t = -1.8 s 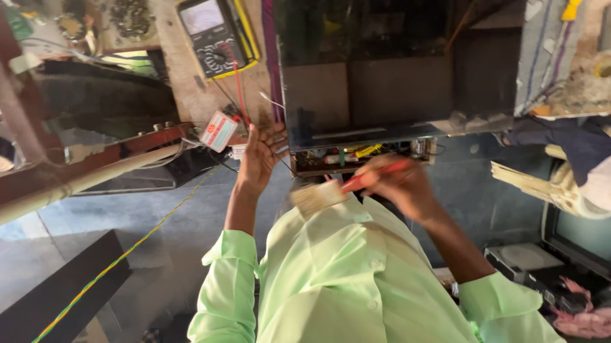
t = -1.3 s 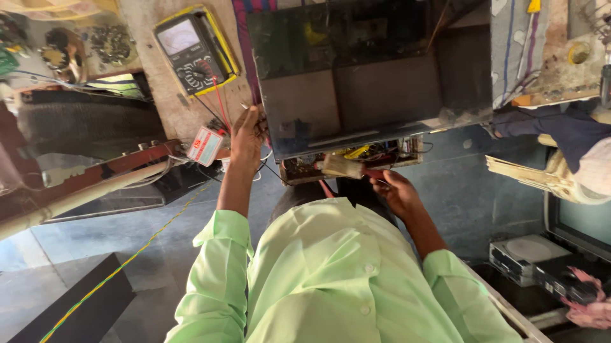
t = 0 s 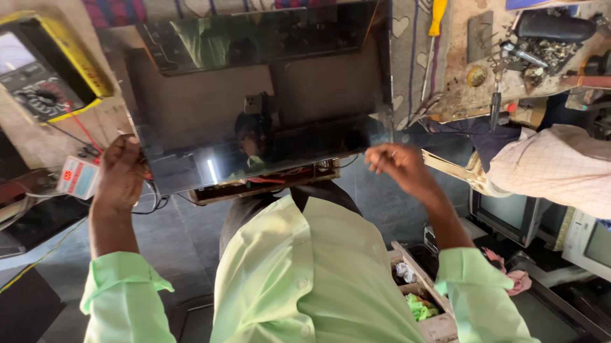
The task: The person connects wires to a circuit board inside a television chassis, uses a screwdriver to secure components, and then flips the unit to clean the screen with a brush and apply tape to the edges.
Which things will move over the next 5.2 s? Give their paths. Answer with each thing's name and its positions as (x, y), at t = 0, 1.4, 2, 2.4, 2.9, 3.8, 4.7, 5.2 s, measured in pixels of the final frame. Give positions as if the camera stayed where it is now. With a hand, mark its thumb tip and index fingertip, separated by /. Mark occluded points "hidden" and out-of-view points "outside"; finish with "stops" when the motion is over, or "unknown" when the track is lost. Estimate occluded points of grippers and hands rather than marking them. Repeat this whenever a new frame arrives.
left hand: (131, 138)/(142, 140) (126, 125)/(143, 121) (129, 124)/(143, 122) (132, 126)/(146, 123) (137, 126)/(150, 121) (176, 118)/(153, 102) (373, 152)/(379, 103) (354, 139)/(379, 103)
right hand: (374, 156)/(368, 154) (382, 91)/(384, 87) (383, 90)/(386, 87) (382, 97)/(381, 90) (385, 96)/(387, 91) (381, 97)/(381, 88) (385, 88)/(389, 88) (392, 79)/(395, 82)

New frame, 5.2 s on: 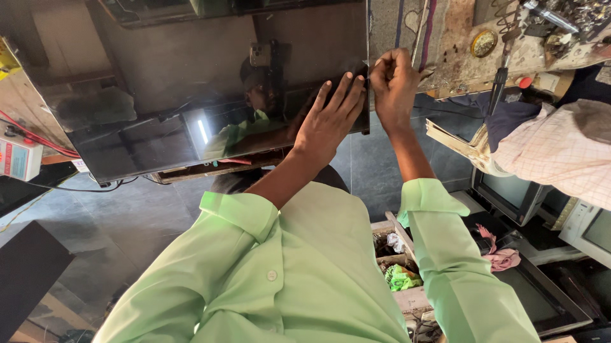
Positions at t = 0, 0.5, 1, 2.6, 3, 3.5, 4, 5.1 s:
strip of clear tape: (370, 69) (374, 52) (375, 24) hidden (357, 92) (328, 85) stops
left hand: (331, 131)/(361, 91) (333, 131)/(361, 90) (330, 130)/(359, 90) (337, 137)/(359, 94) (358, 130)/(355, 105) (328, 98)/(325, 100) (327, 95)/(324, 96) (326, 94)/(322, 95)
right hand: (379, 62)/(382, 66) (387, 40)/(389, 45) (390, 9)/(395, 9) outside (369, 129)/(368, 128) (378, 89)/(378, 82) (372, 82)/(374, 73) (368, 76)/(374, 66)

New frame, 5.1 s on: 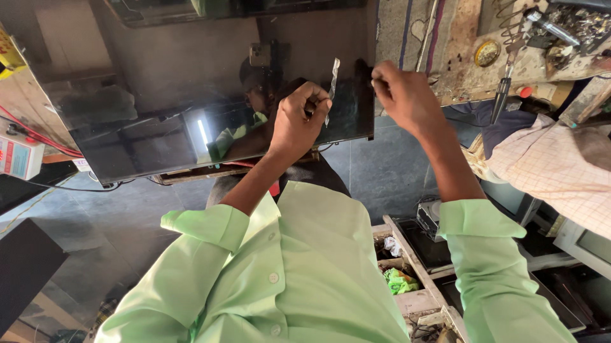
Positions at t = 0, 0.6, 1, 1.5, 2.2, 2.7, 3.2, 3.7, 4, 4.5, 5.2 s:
right hand: (373, 85)/(379, 76) (371, 87)/(375, 78) (376, 87)/(377, 75) (372, 87)/(375, 81) (373, 85)/(375, 79) (378, 85)/(375, 76) (377, 87)/(380, 84) (381, 85)/(387, 80) (381, 85)/(385, 79) (384, 79)/(391, 76) (381, 79)/(384, 77)

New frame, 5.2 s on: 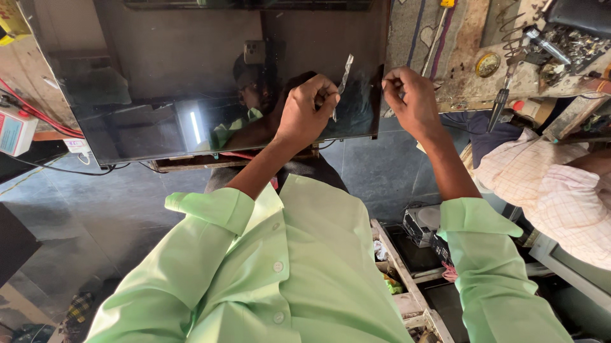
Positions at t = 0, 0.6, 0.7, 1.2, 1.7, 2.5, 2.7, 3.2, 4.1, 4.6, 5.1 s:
strip of clear tape: (343, 84) (341, 81) (342, 81) (307, 128) (178, 138) (51, 167) (44, 169) hidden hidden hidden hidden
left hand: (337, 97)/(334, 97) (338, 97)/(334, 98) (339, 100)/(336, 99) (307, 131)/(306, 128) (170, 144)/(200, 147) (43, 171)/(60, 167) (44, 162)/(57, 160) (15, 155)/(9, 149) (8, 123)/outside outside outside
right hand: (386, 82)/(389, 80) (406, 69)/(408, 66) (392, 81)/(395, 67) (314, 115)/(308, 107) (172, 156)/(174, 143) (51, 159)/(24, 163) (29, 161)/(6, 161) outside outside outside outside

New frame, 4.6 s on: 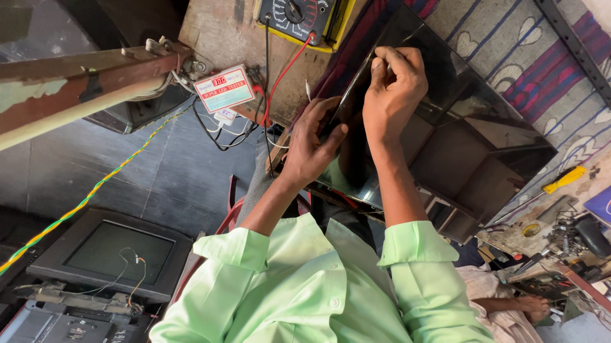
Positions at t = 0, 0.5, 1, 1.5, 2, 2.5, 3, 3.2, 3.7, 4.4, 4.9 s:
strip of clear tape: (354, 80) (354, 80) (354, 80) (354, 80) (354, 80) (354, 80) (361, 73) (361, 70) (361, 70) (354, 78) (348, 82)
right hand: (377, 59)/(375, 51) (378, 60)/(382, 45) (377, 59)/(377, 51) (377, 58)/(380, 50) (381, 53)/(385, 55) (381, 50)/(385, 56) (374, 28)/(376, 30) (379, 41)/(390, 39) (378, 48)/(382, 55) (359, 62)/(361, 62) (340, 72)/(346, 72)

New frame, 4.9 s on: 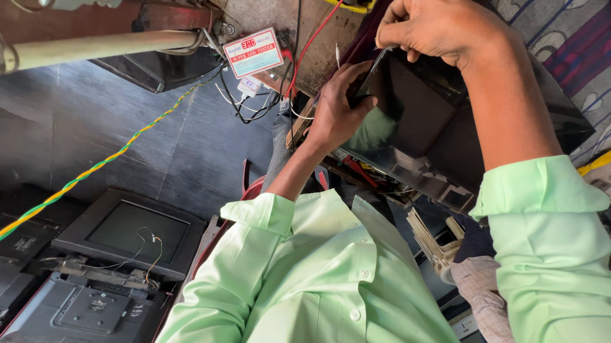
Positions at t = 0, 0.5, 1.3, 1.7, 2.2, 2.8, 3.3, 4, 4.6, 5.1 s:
strip of clear tape: (378, 59) (371, 64) (351, 72) (337, 76) (326, 77) (312, 59) (386, 147) (432, 169) (449, 152) (434, 153)
left hand: (375, 103)/(370, 62) (373, 103)/(368, 65) (374, 101)/(363, 78) (371, 99)/(359, 87) (371, 97)/(358, 80) (323, 69)/(334, 70) (380, 153)/(384, 140) (426, 177)/(436, 167) (422, 58)/(418, 47) (412, 56)/(407, 60)
right hand: (377, 39)/(383, 41) (354, 54)/(359, 60) (329, 64)/(334, 69) (320, 71)/(328, 77) (312, 76)/(322, 82) (320, 35)/(322, 44) (392, 150)/(384, 151) (454, 155)/(424, 164) (457, 152)/(452, 145) (442, 152)/(435, 146)

